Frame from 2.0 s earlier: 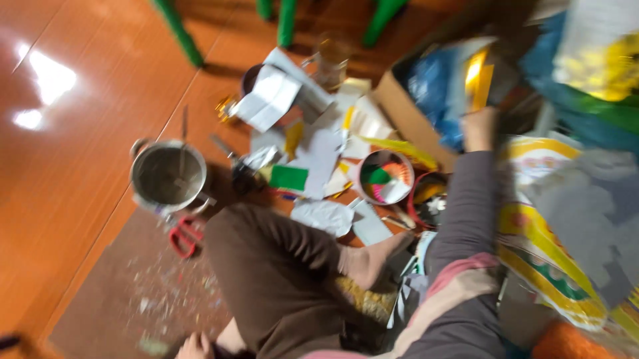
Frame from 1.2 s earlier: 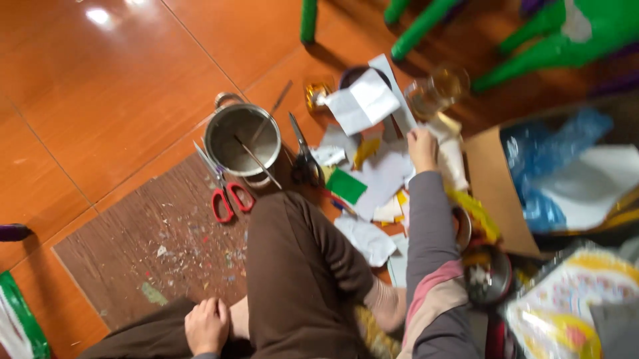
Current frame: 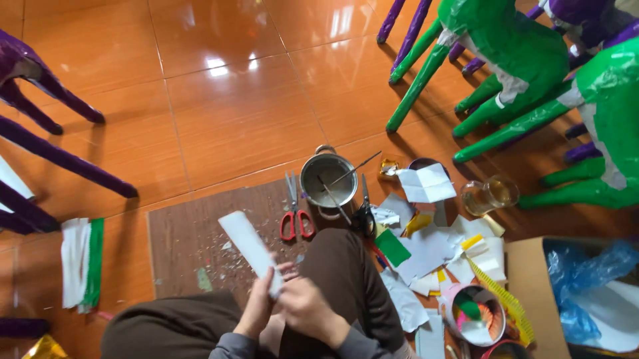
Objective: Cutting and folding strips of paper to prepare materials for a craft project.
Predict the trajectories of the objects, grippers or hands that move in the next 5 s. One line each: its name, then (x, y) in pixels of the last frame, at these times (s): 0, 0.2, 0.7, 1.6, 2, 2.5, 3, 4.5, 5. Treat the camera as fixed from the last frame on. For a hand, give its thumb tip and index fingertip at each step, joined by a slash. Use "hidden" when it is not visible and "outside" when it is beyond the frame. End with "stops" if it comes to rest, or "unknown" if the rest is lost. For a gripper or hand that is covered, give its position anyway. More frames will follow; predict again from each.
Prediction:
white paper strip: (252, 249) (233, 279) (245, 299) (255, 297) (237, 304) (138, 281) (156, 292) (175, 287) (192, 285)
black-handled pinking shears: (364, 211) (364, 211) (364, 211) (370, 208) (385, 211) outside outside outside (227, 349)
left hand: (270, 268)/(277, 256) (247, 278)/(258, 272) (254, 299)/(261, 291) (260, 296)/(267, 291) (237, 300)/(250, 289) (130, 294)/(150, 265) (144, 303)/(171, 279) (166, 306)/(178, 310) (187, 305)/(194, 316)
right hand: (284, 305)/(283, 304) (268, 315)/(271, 313) (300, 235)/(301, 238) (373, 224)/(377, 201) (379, 229)/(391, 202) outside outside/(228, 356) outside outside/(217, 348)

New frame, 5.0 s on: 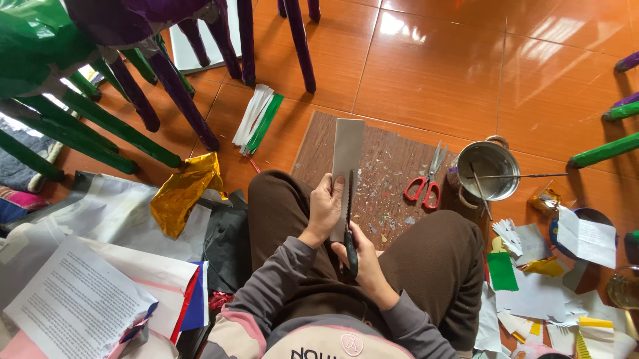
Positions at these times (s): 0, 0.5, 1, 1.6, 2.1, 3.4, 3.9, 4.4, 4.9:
white paper strip: (345, 170) (342, 190) (346, 199) (352, 172) (353, 173) (330, 164) (301, 138) stops
black-handled pinking shears: (349, 229) (350, 226) (355, 215) (364, 170) (365, 165) (357, 189) (338, 231) stops
left hand: (342, 179)/(337, 191) (341, 160)/(335, 174) (352, 163)/(350, 180) (352, 138)/(350, 153) (357, 144)/(354, 156) (339, 168)/(345, 161) (303, 139)/(320, 135) (303, 139)/(322, 137) (305, 140)/(319, 133)
right hand: (332, 244)/(338, 225) (332, 242)/(344, 213) (334, 229)/(348, 203) (344, 177)/(353, 162) (349, 169)/(359, 155) (334, 206)/(353, 175) (326, 262)/(331, 221) (327, 257)/(330, 216) (325, 252)/(329, 221)

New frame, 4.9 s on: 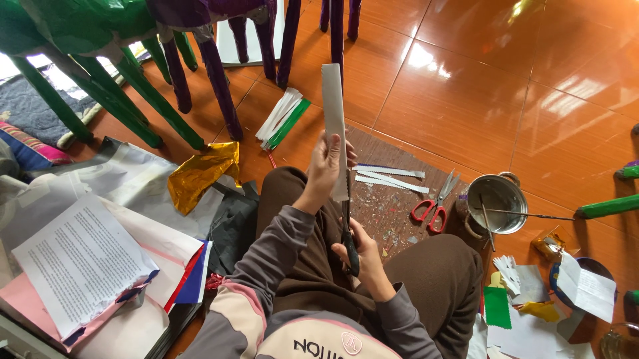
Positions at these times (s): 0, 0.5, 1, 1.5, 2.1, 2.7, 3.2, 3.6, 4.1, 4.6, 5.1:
white paper strip: (335, 132) (345, 148) (357, 165) (351, 170) (352, 175) (356, 184) (292, 165) (225, 171) (229, 184) (296, 192) (298, 149)
black-handled pinking shears: (348, 227) (351, 224) (360, 222) (355, 224) (355, 225) (361, 220) (307, 187) (240, 180) (260, 167) (333, 150) (366, 157)
left hand: (335, 135)/(348, 132) (348, 152)/(346, 164) (364, 171)/(360, 185) (357, 145)/(353, 149) (355, 156)/(352, 166) (358, 167)/(354, 181) (280, 122)/(282, 136) (205, 121)/(213, 136) (216, 140)/(222, 152) (294, 190)/(301, 194) (300, 164)/(310, 170)
right hand: (333, 248)/(341, 219) (334, 241)/(347, 214) (337, 236)/(353, 207) (334, 242)/(350, 213) (337, 242)/(351, 215) (340, 236)/(355, 207) (284, 209)/(295, 171) (222, 208)/(223, 172) (246, 194)/(253, 164) (303, 174)/(330, 141) (337, 180)/(353, 154)

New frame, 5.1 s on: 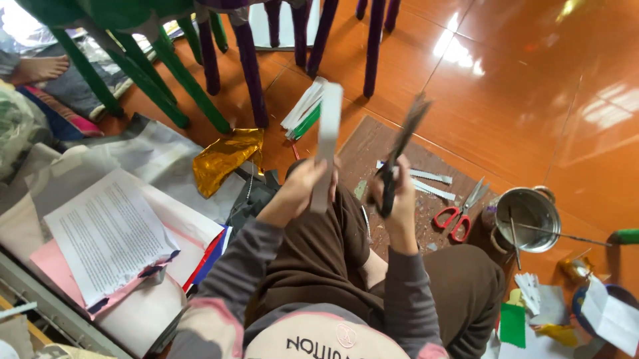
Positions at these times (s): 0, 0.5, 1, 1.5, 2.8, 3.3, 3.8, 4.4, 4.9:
white paper strip: (326, 145) (333, 131) (344, 143) (343, 148) (341, 138) (341, 150) (346, 164) (356, 183) (356, 191)
black-handled pinking shears: (397, 160) (349, 215) (351, 215) (351, 215) (349, 220) (350, 218) (353, 215) (358, 211) (358, 214)
left hand: (328, 161)/(337, 167) (332, 123)/(345, 122) (344, 130)/(357, 132) (339, 128)/(355, 132) (337, 113)/(354, 120) (338, 111)/(354, 119) (342, 122)/(359, 131) (357, 144)/(353, 154) (355, 128)/(351, 140)
right hand: (365, 181)/(384, 155) (333, 238)/(348, 198) (334, 236)/(350, 197) (335, 231)/(348, 201) (332, 236)/(343, 206) (335, 236)/(344, 206) (331, 231)/(344, 203) (342, 229)/(357, 200) (337, 231)/(355, 203)

